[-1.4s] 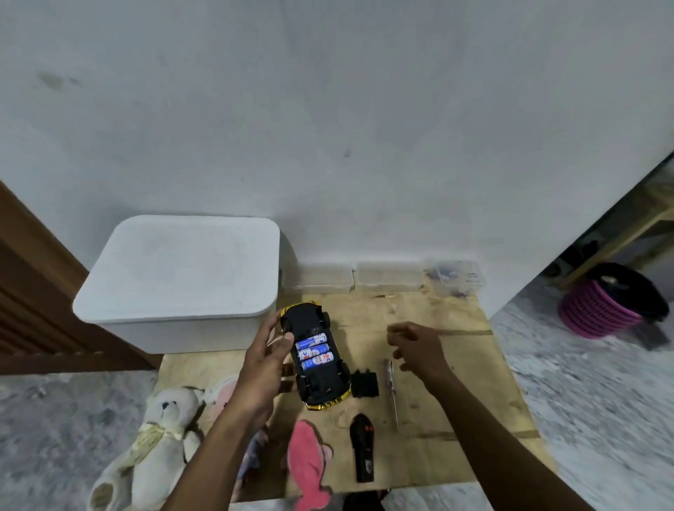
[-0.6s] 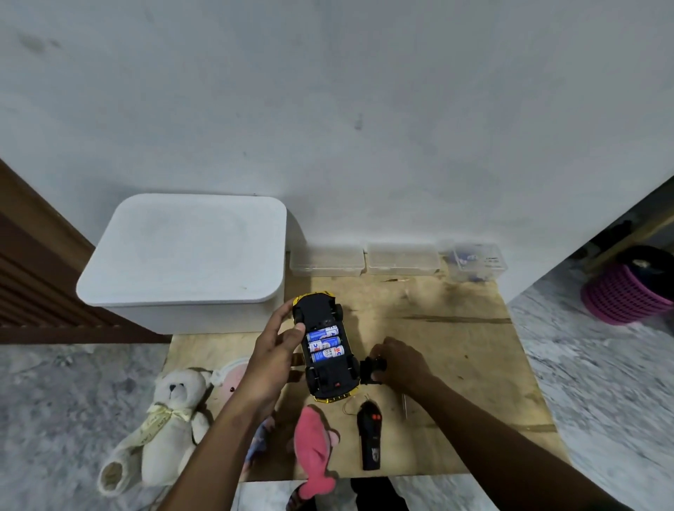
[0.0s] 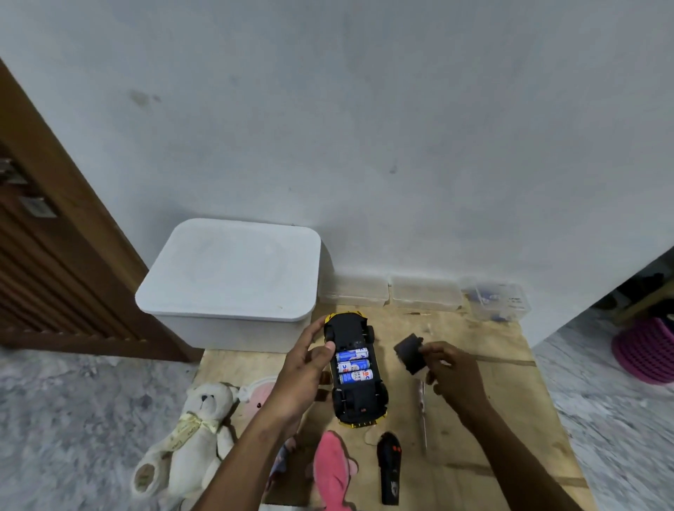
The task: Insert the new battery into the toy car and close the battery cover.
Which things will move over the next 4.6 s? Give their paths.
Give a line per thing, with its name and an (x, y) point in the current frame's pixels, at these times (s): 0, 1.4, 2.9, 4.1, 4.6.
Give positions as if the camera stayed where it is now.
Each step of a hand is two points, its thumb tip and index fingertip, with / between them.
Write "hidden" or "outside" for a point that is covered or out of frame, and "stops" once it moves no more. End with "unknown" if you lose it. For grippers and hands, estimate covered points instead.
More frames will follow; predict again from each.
black battery cover: (411, 353) (390, 347) (357, 363) (353, 362) (351, 360)
left hand: (332, 341)/(331, 316) (356, 366)/(343, 316) (338, 336)/(342, 308) stops
right hand: (427, 354)/(419, 353) (389, 359)/(393, 345) (368, 340)/(359, 335) (365, 339)/(354, 332) (361, 346)/(355, 324)

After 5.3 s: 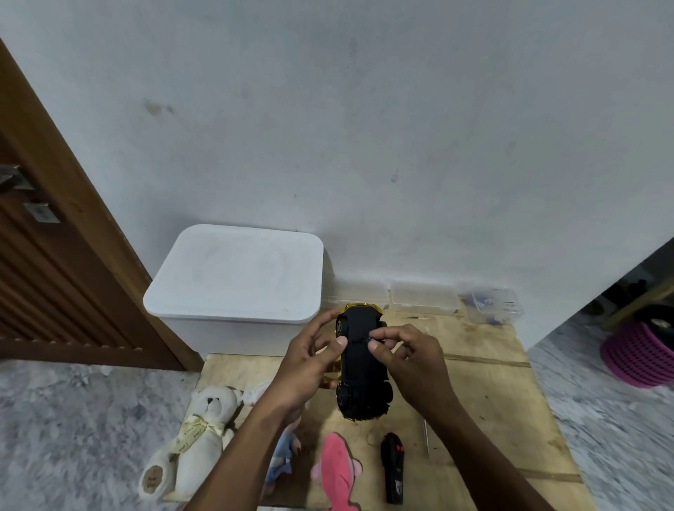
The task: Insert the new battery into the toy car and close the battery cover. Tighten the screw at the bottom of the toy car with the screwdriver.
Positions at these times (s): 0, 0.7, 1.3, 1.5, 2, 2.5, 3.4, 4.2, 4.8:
clear-handled screwdriver: (427, 434) (427, 434) (427, 434) (427, 434) (427, 434) (427, 434) (424, 411) (423, 304) (399, 304)
left hand: (346, 336)/(346, 309) (344, 338)/(343, 310) (352, 351)/(345, 315) (356, 353)/(350, 315) (357, 354)/(351, 317) (360, 356)/(351, 318) (346, 348)/(348, 308) (345, 346)/(367, 337) (344, 349)/(366, 339)
right hand: (373, 344)/(372, 333) (367, 345)/(381, 335) (371, 347)/(367, 337) (372, 347)/(371, 340) (377, 348)/(379, 344) (376, 349)/(380, 339) (414, 395)/(425, 378) (419, 313)/(447, 269) (396, 312)/(424, 265)

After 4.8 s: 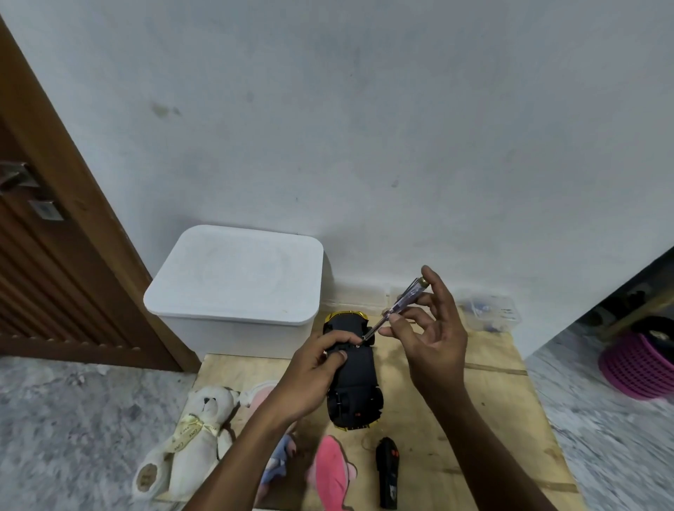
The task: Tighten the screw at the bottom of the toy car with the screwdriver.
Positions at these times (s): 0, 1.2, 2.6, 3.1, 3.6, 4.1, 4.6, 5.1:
gold toy car: (353, 370) (349, 377) (345, 398) (341, 398) (339, 396) (339, 393) (340, 397) (345, 399)
clear-handled screwdriver: (397, 307) (370, 332) (368, 351) (369, 352) (366, 355) (365, 354) (367, 356) (375, 355)
left hand: (341, 351)/(364, 341) (339, 359)/(358, 350) (334, 376)/(354, 370) (330, 378)/(350, 371) (324, 375)/(344, 370) (324, 370)/(345, 367) (325, 374)/(345, 369) (331, 377)/(350, 371)
right hand: (394, 315)/(422, 269) (371, 338)/(381, 305) (367, 356)/(381, 326) (372, 353)/(384, 321) (370, 359)/(382, 328) (369, 355)/(382, 325) (367, 357)/(384, 327) (374, 356)/(394, 328)

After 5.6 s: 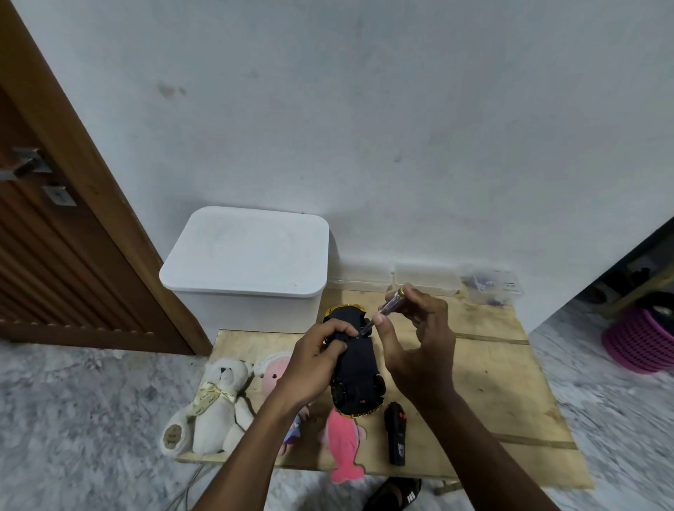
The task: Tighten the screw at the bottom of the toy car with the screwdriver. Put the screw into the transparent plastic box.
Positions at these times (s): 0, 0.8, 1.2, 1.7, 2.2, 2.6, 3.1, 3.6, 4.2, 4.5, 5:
gold toy car: (354, 360) (357, 357) (357, 350) (360, 341) (368, 335) (362, 334) (352, 328) (363, 342) (357, 354) (356, 353) (352, 354)
clear-handled screwdriver: (384, 310) (387, 309) (426, 311) (393, 344) (404, 344) (412, 353) (432, 343) (441, 348) (442, 330) (441, 321) (412, 283)
left hand: (340, 340)/(358, 334) (343, 339)/(363, 331) (346, 333)/(353, 307) (351, 323)/(351, 289) (356, 322)/(342, 280) (367, 319)/(355, 291) (365, 316)/(351, 279) (382, 327)/(356, 303) (379, 340)/(348, 321) (378, 339)/(346, 321) (373, 275)/(370, 273)
right hand: (378, 315)/(405, 286) (377, 317)/(400, 284) (417, 307)/(427, 271) (346, 370)/(372, 317) (360, 370)/(380, 314) (369, 362)/(381, 313) (412, 323)/(414, 300) (425, 321)/(427, 301) (426, 312)/(424, 299) (426, 310)/(423, 296) (400, 293)/(396, 281)

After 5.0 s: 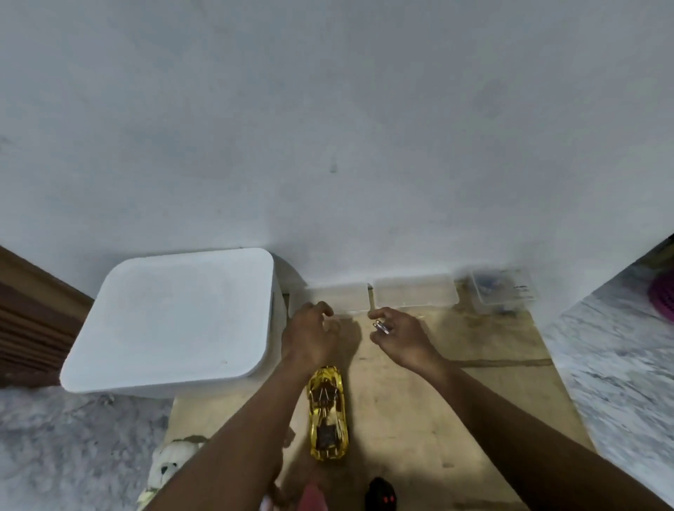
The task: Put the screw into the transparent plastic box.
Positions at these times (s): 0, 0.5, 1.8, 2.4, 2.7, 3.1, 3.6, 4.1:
clear-handled screwdriver: (383, 328) (353, 302) (367, 293) (341, 300) (339, 295) (343, 295) hidden hidden
left hand: (336, 318)/(334, 313) (308, 313)/(314, 293) (309, 295)/(319, 286) (311, 283)/(320, 274) (311, 286)/(318, 276) (311, 287)/(319, 279) (311, 320)/(320, 296) (307, 328)/(320, 294)
right hand: (373, 335)/(367, 318) (354, 317)/(347, 301) (366, 297)/(356, 286) (346, 298)/(358, 283) (355, 293)/(366, 281) (386, 274)/(387, 261) (361, 317)/(349, 298) (361, 319)/(349, 305)

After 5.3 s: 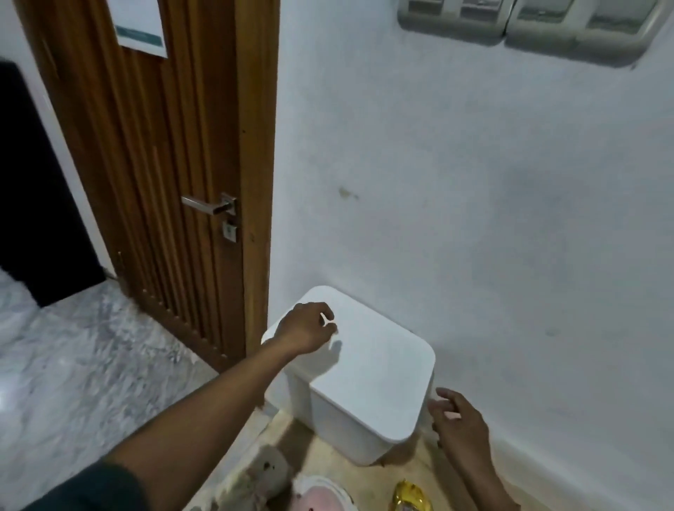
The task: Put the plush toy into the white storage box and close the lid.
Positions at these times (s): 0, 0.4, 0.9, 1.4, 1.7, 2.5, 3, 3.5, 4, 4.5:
white storage box lid: (353, 360) (353, 361) (349, 355) (360, 349) (423, 415) outside outside stops
white teddy bear: (253, 485) (253, 485) (253, 485) (253, 485) (253, 485) (253, 485) (253, 485) (253, 485) outside outside
pink plush in blue dress: (319, 498) (319, 498) (319, 498) (319, 498) (319, 498) (319, 498) (319, 498) (319, 498) outside outside
left hand: (334, 324)/(332, 321) (295, 319)/(284, 324) (292, 316)/(287, 320) (302, 294)/(292, 313) (367, 350)/(346, 368) outside outside outside (274, 501)/(271, 451) outside/(255, 447)
right hand: (432, 404)/(434, 393) (418, 382)/(425, 392) (403, 381)/(415, 392) (423, 374)/(429, 384) (522, 438)/(516, 473) outside outside outside outside/(339, 506) outside/(329, 482)

